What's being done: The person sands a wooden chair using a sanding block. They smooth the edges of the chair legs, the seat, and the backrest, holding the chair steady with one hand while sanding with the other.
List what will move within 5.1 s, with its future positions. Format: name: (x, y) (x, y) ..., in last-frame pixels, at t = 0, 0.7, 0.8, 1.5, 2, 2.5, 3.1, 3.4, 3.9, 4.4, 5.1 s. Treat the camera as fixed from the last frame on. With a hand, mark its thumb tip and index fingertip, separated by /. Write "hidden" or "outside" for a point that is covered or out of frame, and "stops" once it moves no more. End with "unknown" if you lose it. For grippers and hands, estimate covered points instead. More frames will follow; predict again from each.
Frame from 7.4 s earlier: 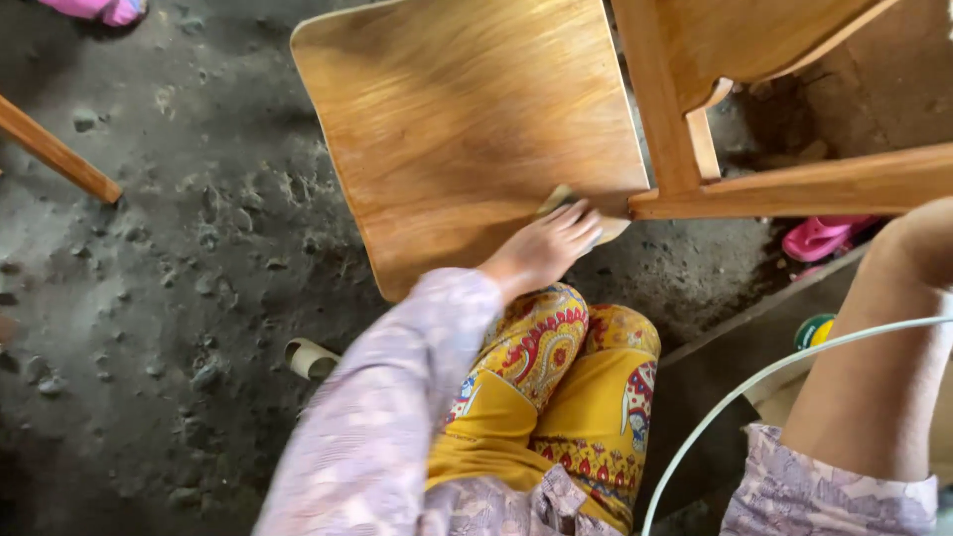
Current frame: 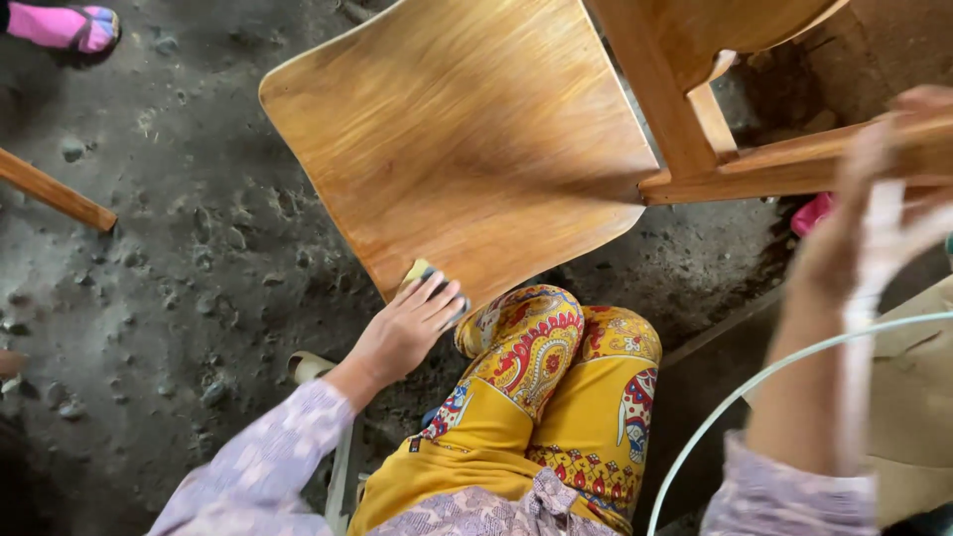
small grey and yellow sanding block: (435, 289) (449, 267) (417, 297) (528, 221) (573, 160) (535, 205) (616, 137) (453, 269) (550, 210) (523, 246) (548, 216)
left hand: (446, 320)/(466, 298) (462, 309)/(489, 289) (431, 329)/(453, 309) (533, 261)/(560, 241) (568, 211)/(608, 184) (533, 252)/(565, 224) (610, 189)/(643, 164) (465, 311)/(488, 284) (565, 247)/(586, 229) (506, 226)/(518, 225) (407, 238)/(380, 210)
right hand: (884, 143)/(910, 106) (751, 150)/(773, 152) (749, 149)/(762, 152) (749, 150)/(765, 143) (746, 149)/(772, 142) (737, 146)/(767, 139) (741, 147)/(770, 139) (751, 147)/(770, 140) (730, 180)/(785, 162) (557, 262)/(551, 243) (554, 237)/(549, 219)

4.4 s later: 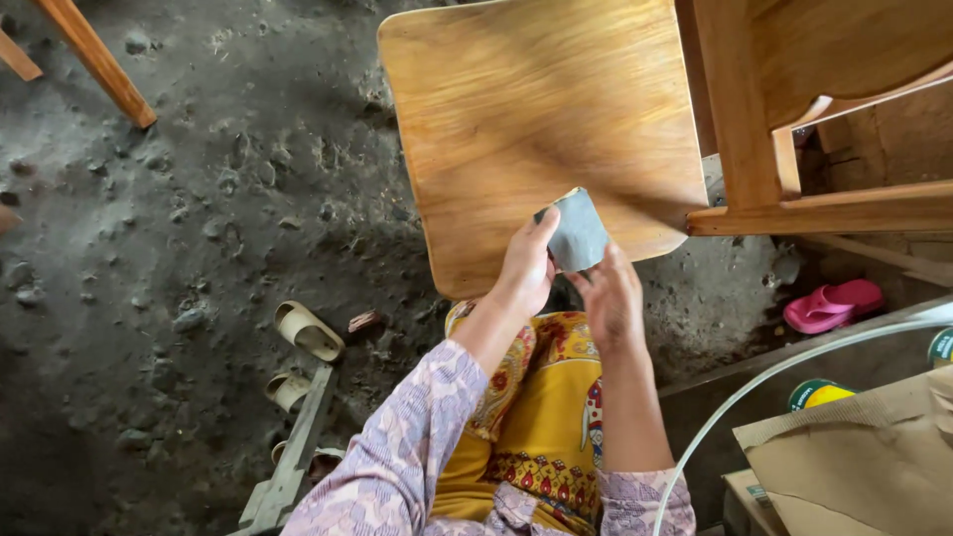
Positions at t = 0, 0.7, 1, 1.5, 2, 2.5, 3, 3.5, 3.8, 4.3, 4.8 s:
small grey and yellow sanding block: (573, 229) (605, 208) (541, 216) (513, 207) (616, 199) (662, 204) (545, 233) (502, 243) (635, 220) (477, 252) (535, 228)
left hand: (561, 209)/(569, 213) (469, 192)/(455, 157) (462, 174)/(459, 141) stops
right hand: (610, 244)/(602, 231) (605, 228)/(606, 210) (545, 239)/(541, 212) (525, 229)/(528, 210) (595, 217)/(601, 199) (647, 220)/(657, 200) (555, 266)/(541, 235) (506, 261)/(506, 239) (633, 242)/(629, 225) (472, 277)/(472, 250) (534, 255)/(523, 232)

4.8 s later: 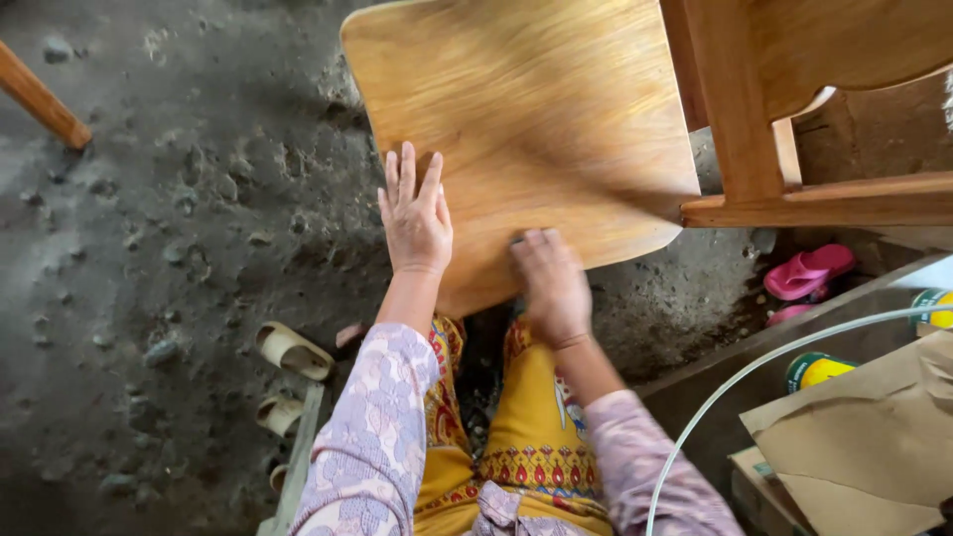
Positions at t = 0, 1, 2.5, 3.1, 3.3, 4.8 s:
small grey and yellow sanding block: (527, 243) (653, 178) (651, 155) (640, 139) (659, 140) (507, 235)
left hand: (440, 192)/(440, 161) (433, 203)/(435, 174) (426, 213)/(426, 179) stops
right hand: (528, 270)/(515, 247) (646, 193)/(654, 175) (640, 174)/(647, 155) (638, 159)/(645, 142) (643, 155)/(645, 149) (517, 264)/(512, 238)

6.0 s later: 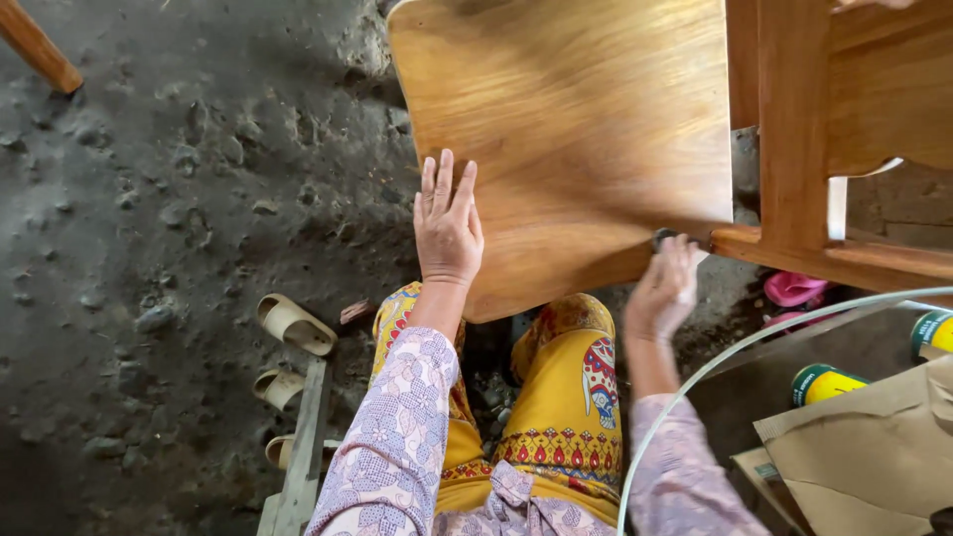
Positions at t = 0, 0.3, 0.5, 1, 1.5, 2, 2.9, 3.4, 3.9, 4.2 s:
small grey and yellow sanding block: (669, 241) (530, 283) (629, 252) (508, 284) (652, 247) (634, 249) (683, 235) (487, 244) (641, 235) (533, 257)
left hand: (469, 200)/(472, 164) (469, 199)/(476, 166) (469, 200)/(473, 167) (468, 197)/(472, 165) (469, 198)/(473, 166) (465, 195)/(471, 165) (455, 190)/(445, 156) (451, 189)/(406, 151) (452, 193)/(409, 162) (480, 235)/(435, 193)
right hand: (660, 259)/(662, 239) (544, 296)/(533, 274) (637, 271)/(627, 250) (519, 305)/(502, 281) (636, 265)/(641, 245) (628, 271)/(630, 248) (671, 253)/(674, 230) (499, 275)/(478, 247) (626, 260)/(635, 236) (528, 278)/(525, 262)

